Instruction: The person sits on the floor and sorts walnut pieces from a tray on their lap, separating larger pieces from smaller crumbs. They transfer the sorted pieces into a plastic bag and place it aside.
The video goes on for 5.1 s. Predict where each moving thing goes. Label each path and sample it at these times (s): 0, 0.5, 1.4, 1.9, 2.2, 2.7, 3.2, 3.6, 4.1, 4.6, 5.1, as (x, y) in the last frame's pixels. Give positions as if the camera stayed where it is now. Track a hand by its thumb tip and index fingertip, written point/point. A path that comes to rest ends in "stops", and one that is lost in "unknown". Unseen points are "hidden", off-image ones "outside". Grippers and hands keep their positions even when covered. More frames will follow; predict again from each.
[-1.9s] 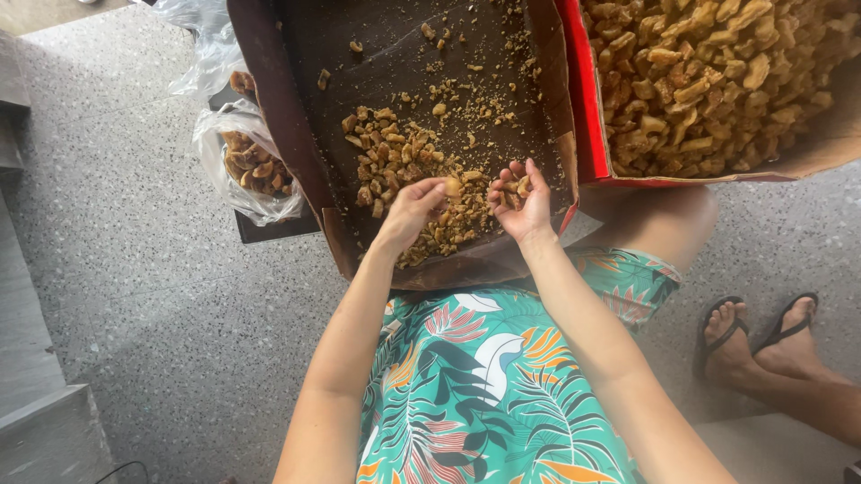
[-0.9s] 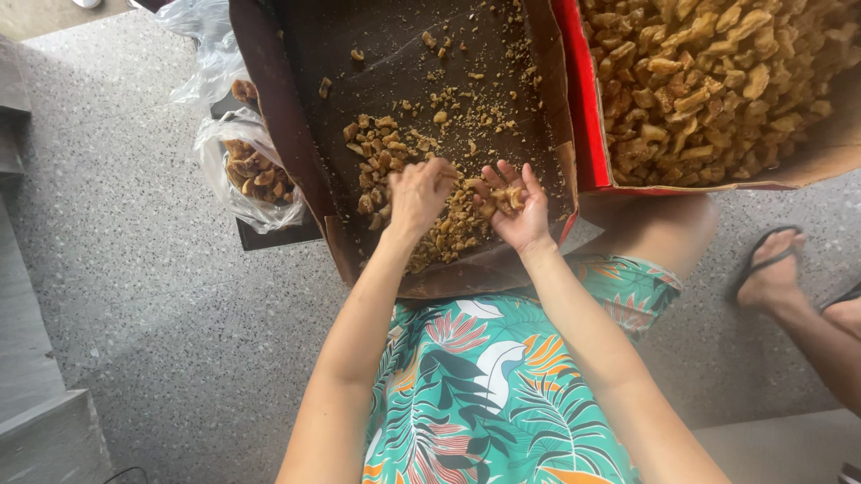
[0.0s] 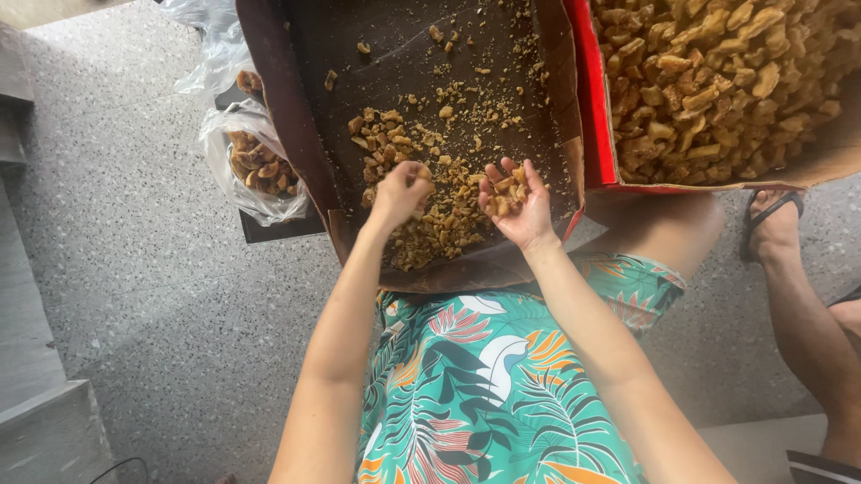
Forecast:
handful of walnut pieces: (509, 192) (477, 191) hidden hidden hidden hidden hidden hidden hidden hidden hidden
handful of walnut pieces: hidden hidden hidden hidden (418, 193) (481, 213) (481, 208) (471, 201) (487, 204) (488, 207) (478, 207)
left hand: (426, 185)/(424, 175) (446, 162)/(448, 148) (363, 189)/(362, 176) (378, 198)/(362, 184) (405, 203)/(402, 173) (375, 212)/(382, 188) (381, 209)/(384, 195) (437, 196)/(443, 179) (429, 194)/(430, 193) (384, 190)/(387, 172) (401, 195)/(407, 178)
right hand: (528, 161)/(507, 163) (496, 153)/(473, 160) outside (489, 173)/(488, 177) (468, 174)/(449, 179) (484, 181)/(475, 188) (483, 182)/(474, 187) (492, 177)/(473, 182) (499, 175)/(488, 184) (492, 175)/(483, 183) (499, 172)/(468, 177)

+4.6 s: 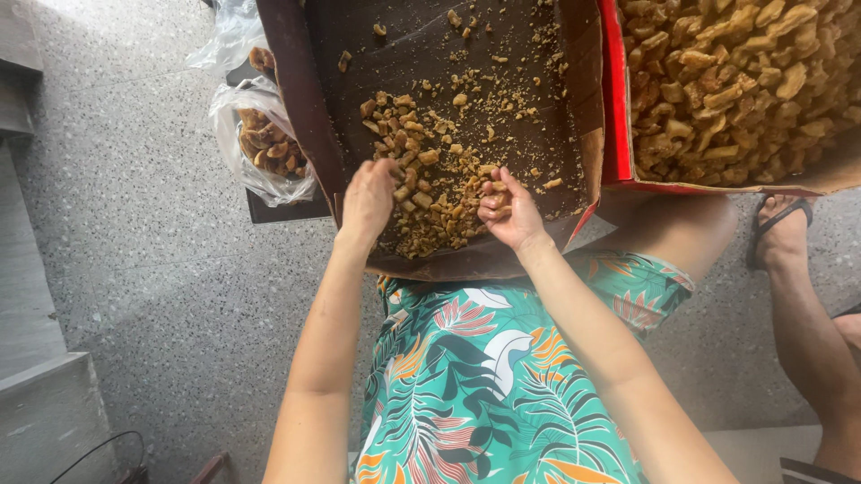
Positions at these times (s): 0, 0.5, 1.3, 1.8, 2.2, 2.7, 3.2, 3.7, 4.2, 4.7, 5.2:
handful of walnut pieces: (499, 199) (490, 198) (493, 191) (512, 182) hidden hidden hidden hidden hidden hidden hidden
handful of walnut pieces: hidden hidden hidden hidden hidden hidden hidden (469, 190) (496, 200) (496, 198) (491, 195)
left hand: (396, 177)/(398, 159) (412, 182)/(419, 165) (416, 193)/(418, 173) (438, 181)/(435, 155) (406, 185)/(403, 165) (373, 153)/(368, 135) (392, 154)/(389, 138) (402, 150)/(407, 131) (411, 159)/(415, 136) (414, 162)/(414, 142) (433, 152)/(446, 128)
right hand: (505, 166)/(496, 174) (513, 164)/(482, 167) (515, 165)/(493, 167) (534, 148)/(517, 152) unknown

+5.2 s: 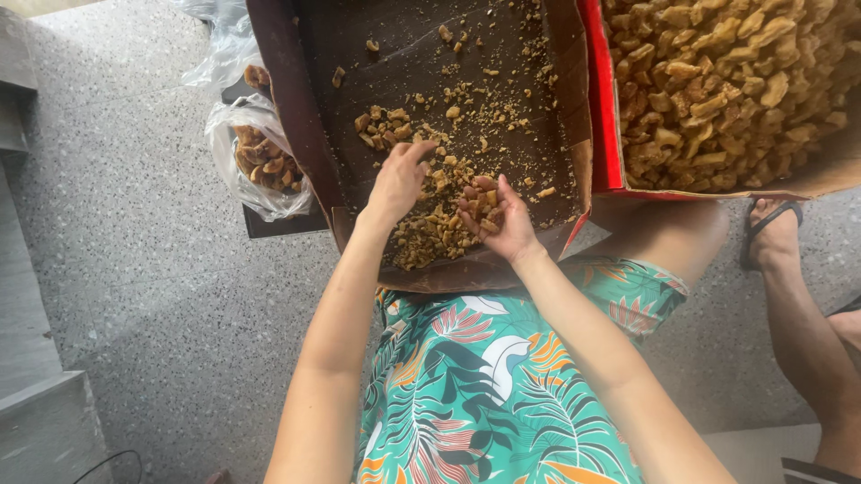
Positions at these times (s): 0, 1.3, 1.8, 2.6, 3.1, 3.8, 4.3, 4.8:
left hand: (425, 168)/(438, 144) (395, 188)/(398, 174) (396, 185)/(396, 171) (401, 174)/(401, 166) (411, 180)/(419, 174) (418, 199)/(418, 187) (475, 211)/(483, 190) (379, 149)/(375, 136)
right hand: (504, 174)/(481, 179) (517, 173)/(491, 178) (514, 175)/(490, 174) (513, 176)/(492, 173) (516, 176)/(494, 175) (520, 177)/(496, 173) (522, 177)/(489, 169) (513, 176)/(493, 180)

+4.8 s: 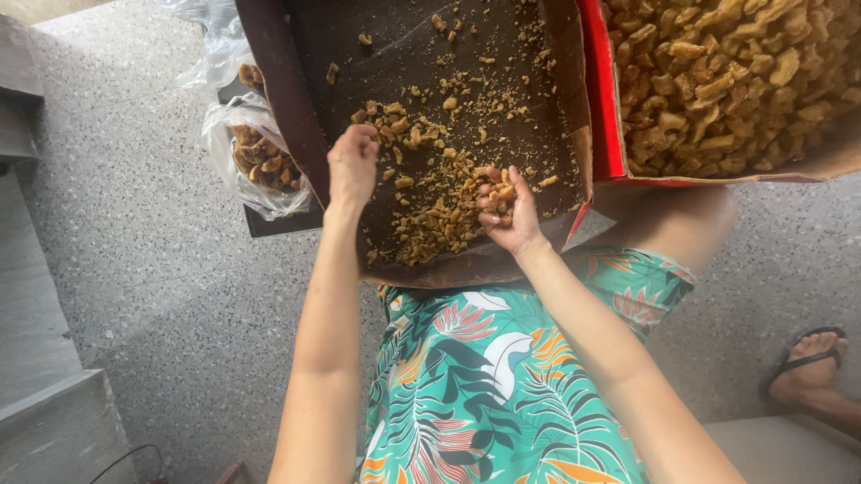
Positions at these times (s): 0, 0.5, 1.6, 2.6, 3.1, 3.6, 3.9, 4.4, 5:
handful of walnut pieces: (499, 198) (480, 202) (490, 200) (767, 12) hidden hidden hidden hidden hidden
handful of walnut pieces: hidden hidden hidden hidden hidden (498, 218) (493, 219) (463, 218) (465, 207)
left hand: (376, 144)/(372, 131) (420, 172)/(419, 150) (390, 126)/(407, 131) (460, 166)/(454, 158) (481, 192)/(479, 183) (349, 130)/(345, 109) (359, 118)/(362, 96) (387, 127)/(389, 108) (434, 175)/(432, 168)
right hand: (513, 167)/(492, 171) (503, 170)/(477, 170) (511, 169)/(486, 172) (794, 13)/(760, 25) (564, 123)/(551, 131) (499, 186)/(494, 194) (497, 185)/(487, 191) (474, 184)/(460, 197) (485, 178)/(461, 184)

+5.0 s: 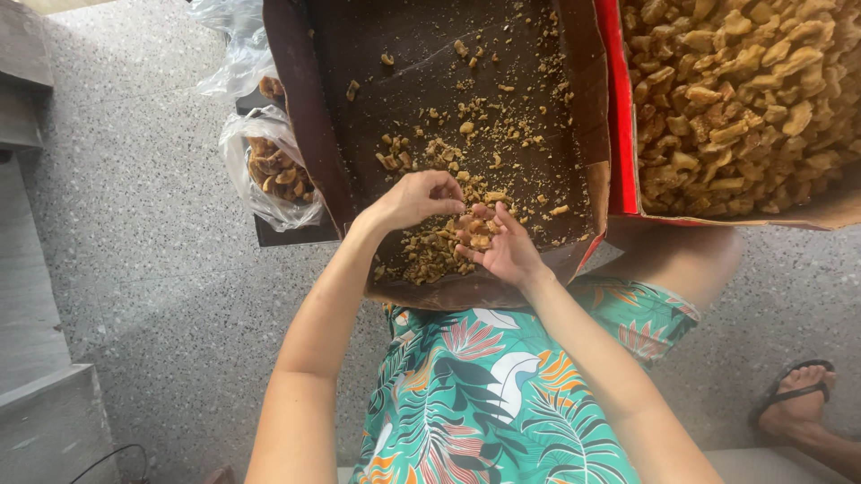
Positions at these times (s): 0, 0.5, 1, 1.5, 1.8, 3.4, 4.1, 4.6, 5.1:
handful of walnut pieces: (479, 233) (492, 232) (513, 230) (504, 228) (502, 229) hidden hidden hidden hidden
pile of walnut crumbs: (433, 247) (433, 247) (433, 247) (433, 247) (433, 247) (433, 247) (452, 211) (459, 206) (459, 206)
left hand: (452, 200)/(449, 192) (397, 171)/(403, 156) (384, 167)/(382, 163) (416, 188)/(416, 187) (448, 213)/(454, 196) (472, 236)/(476, 204) (421, 231)/(409, 205) (392, 255)/(384, 254) (401, 245)/(398, 235)
right hand: (501, 205)/(476, 210) (509, 207)/(492, 210) (526, 199)/(514, 211) (526, 202)/(507, 206) (517, 198)/(502, 207) unknown

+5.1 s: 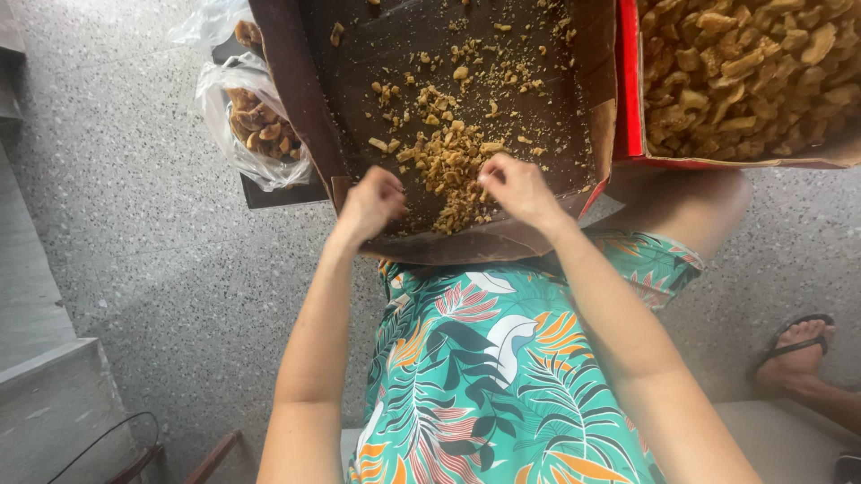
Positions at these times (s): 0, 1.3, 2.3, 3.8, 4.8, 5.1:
dark brown cardboard tray: (436, 101) (436, 101) (436, 101) (421, 59) (416, 34) (416, 39)
left hand: (394, 204)/(390, 194) (385, 223)/(382, 227) (383, 61)/(346, 43) outside outside (537, 21)/(550, 12)
right hand: (484, 184)/(488, 182) (509, 197)/(518, 129) (524, 73)/(546, 42) outside outside outside

